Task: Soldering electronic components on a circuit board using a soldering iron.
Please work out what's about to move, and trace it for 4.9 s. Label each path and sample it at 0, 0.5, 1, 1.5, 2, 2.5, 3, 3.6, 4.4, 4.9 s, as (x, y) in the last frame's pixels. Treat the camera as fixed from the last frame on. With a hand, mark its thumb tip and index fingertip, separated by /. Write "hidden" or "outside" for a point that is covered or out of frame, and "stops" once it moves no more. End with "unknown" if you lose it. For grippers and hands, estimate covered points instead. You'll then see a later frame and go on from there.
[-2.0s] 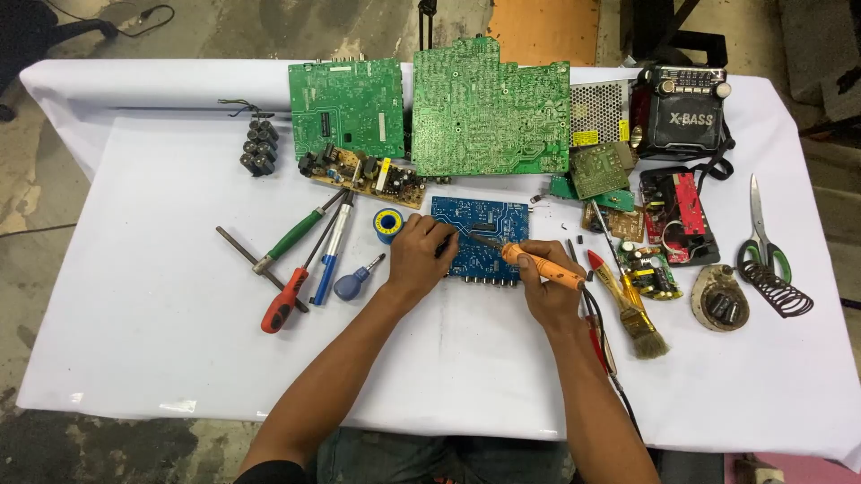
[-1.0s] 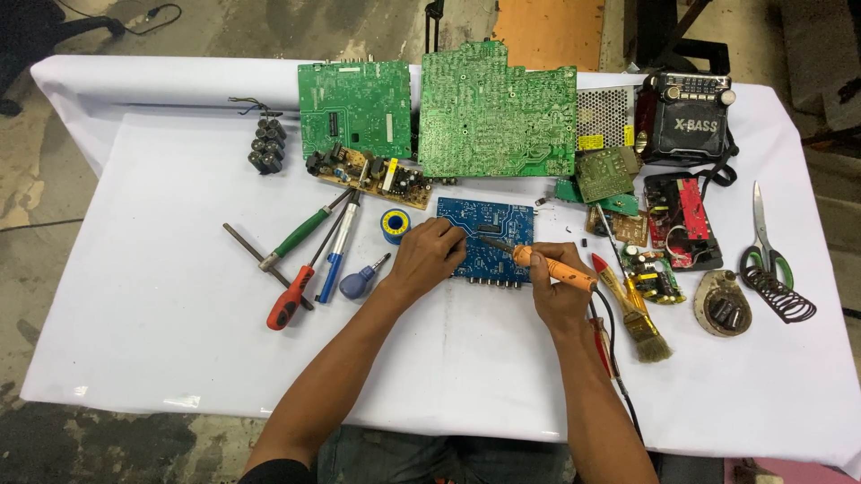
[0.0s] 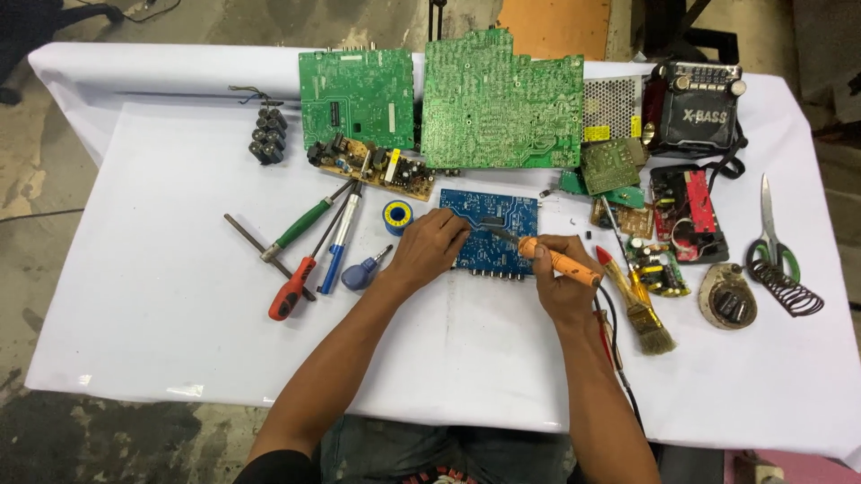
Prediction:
orange soldering iron: (550, 258) (554, 257) (539, 265) (538, 264) (539, 262) (538, 263) (544, 266) (543, 264) (531, 261) (531, 260)
right hand: (541, 245)/(540, 246) (550, 244)/(551, 243) (532, 250)/(535, 251) (530, 249)/(532, 249) (531, 248)/(534, 249) (529, 247)/(530, 251) (537, 249)/(537, 251) (538, 249)/(540, 249) (523, 246)/(527, 248) (523, 246)/(527, 246)

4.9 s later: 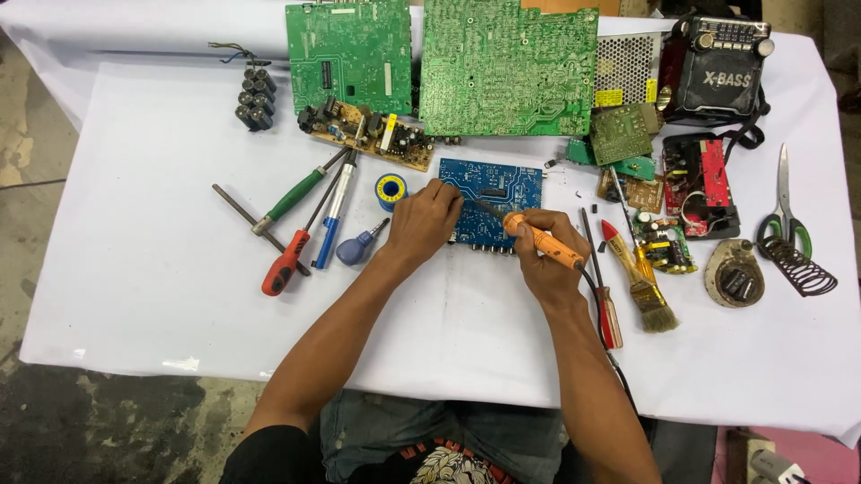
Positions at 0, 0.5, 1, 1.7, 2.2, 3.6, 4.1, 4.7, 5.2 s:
orange soldering iron: (533, 235) (531, 234) (531, 233) (537, 238) (537, 238) (559, 222) (521, 219) (523, 218) (549, 242)
left hand: (458, 199)/(455, 196) (459, 195)/(456, 194) (460, 197)/(455, 197) (464, 200)/(459, 202) (467, 207)/(464, 205) (476, 209)/(473, 206) (472, 212)/(472, 210) (475, 215)/(475, 212) (461, 203)/(462, 198)
right hand: (524, 220)/(528, 221) (516, 218)/(527, 216) (512, 221)/(525, 218) (521, 222)/(532, 223) (524, 220)/(532, 224) (536, 210)/(537, 194) (488, 217)/(494, 212) (491, 212)/(499, 204) (534, 233)/(530, 212)

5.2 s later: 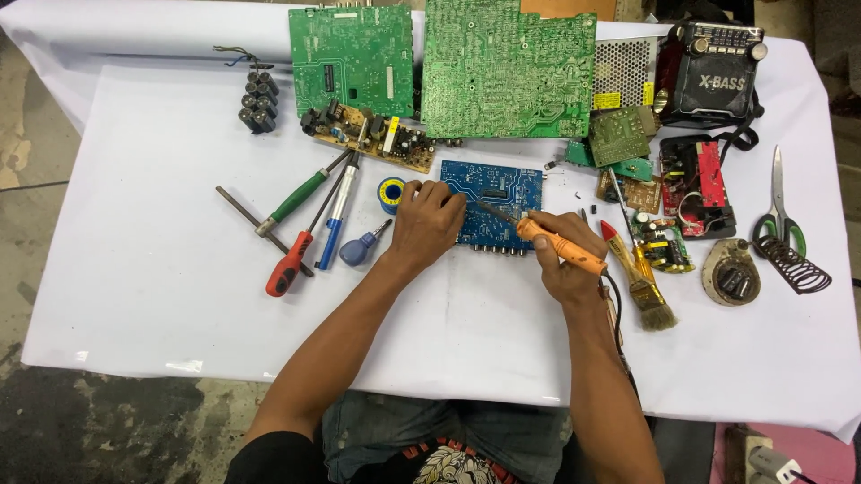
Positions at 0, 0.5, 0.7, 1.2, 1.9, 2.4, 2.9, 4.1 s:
orange soldering iron: (550, 242) (546, 234) (545, 235) (535, 236) (532, 231) (539, 237) (553, 237) (546, 238)
right hand: (536, 233)/(532, 213) (533, 224)/(536, 215) (533, 224)/(539, 222) (519, 227)/(530, 225) (519, 219)/(528, 219) (527, 222)/(533, 223) (543, 224)/(545, 226) (534, 223)/(539, 226)

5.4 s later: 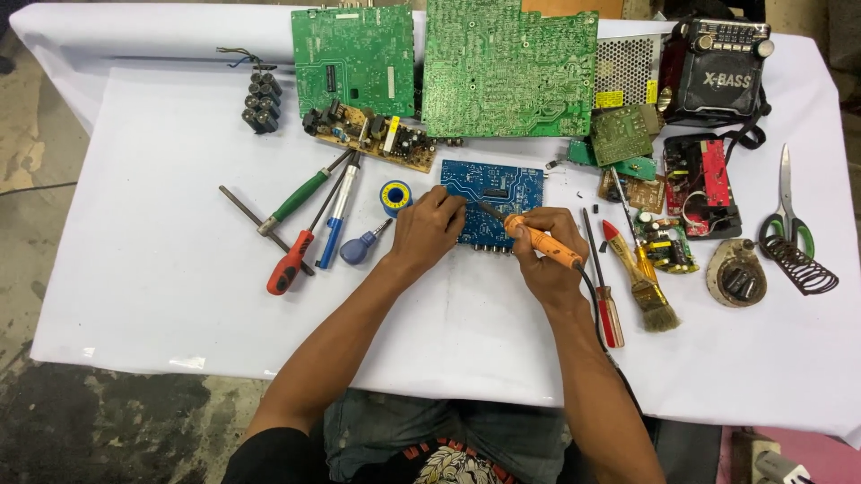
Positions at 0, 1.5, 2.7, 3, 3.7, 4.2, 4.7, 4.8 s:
orange soldering iron: (534, 237) (523, 234) (550, 236) (556, 238) (516, 230) (578, 211) (514, 229) (513, 226)
left hand: (462, 208)/(463, 202) (455, 200)/(452, 198) (469, 222)/(469, 219) (470, 218)/(471, 215) stops
right hand: (522, 222)/(530, 225) (509, 219)/(520, 221) (539, 221)/(542, 226) (549, 224)/(550, 220) (484, 226)/(489, 217) (551, 200)/(563, 191) (488, 223)/(487, 219) (489, 220)/(487, 215)

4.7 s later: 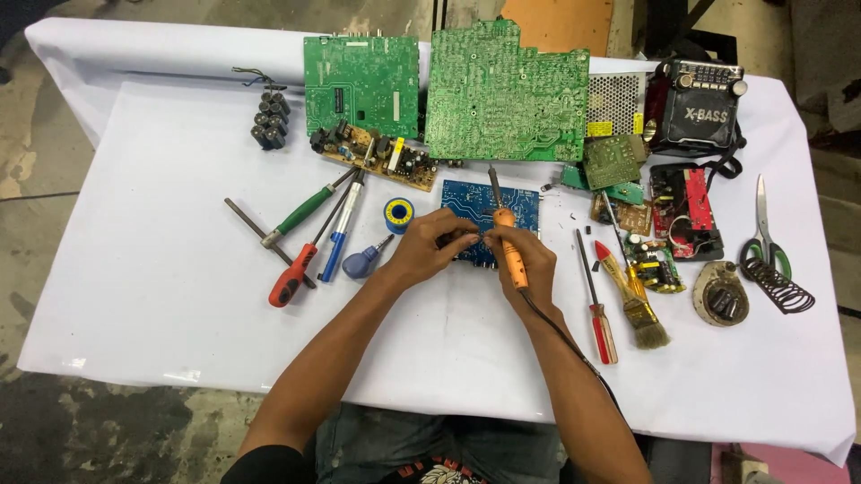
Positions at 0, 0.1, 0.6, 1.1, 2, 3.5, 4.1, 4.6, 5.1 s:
orange soldering iron: (511, 246) (511, 243) (511, 241) (563, 252) (544, 255) stops
right hand: (487, 240)/(486, 236) (487, 237)/(486, 232) (488, 239)/(488, 224) (551, 256)/(548, 227) (531, 251)/(536, 245) stops

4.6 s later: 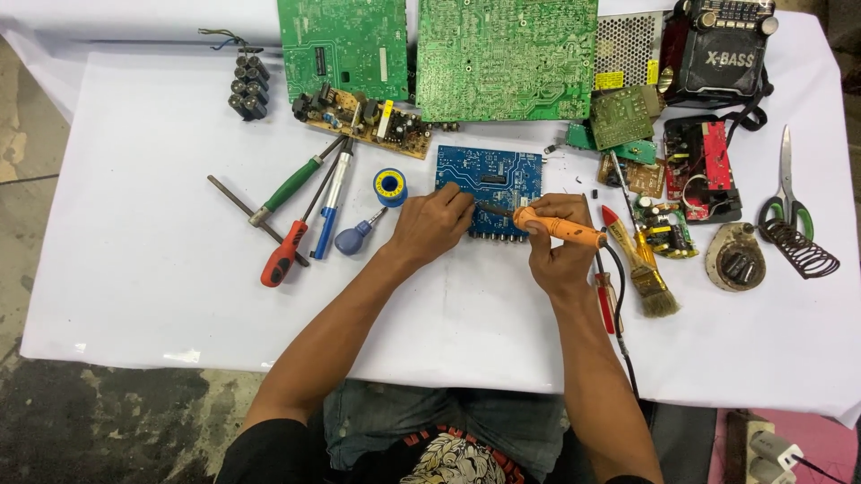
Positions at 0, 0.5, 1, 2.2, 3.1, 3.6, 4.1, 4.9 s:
left hand: (471, 206)/(468, 203) (464, 205)/(467, 200) (461, 205)/(470, 200) (467, 204)/(467, 198) (463, 201)/(463, 196) (452, 204)/(464, 193) (452, 214)/(465, 201) (467, 199)/(465, 196)

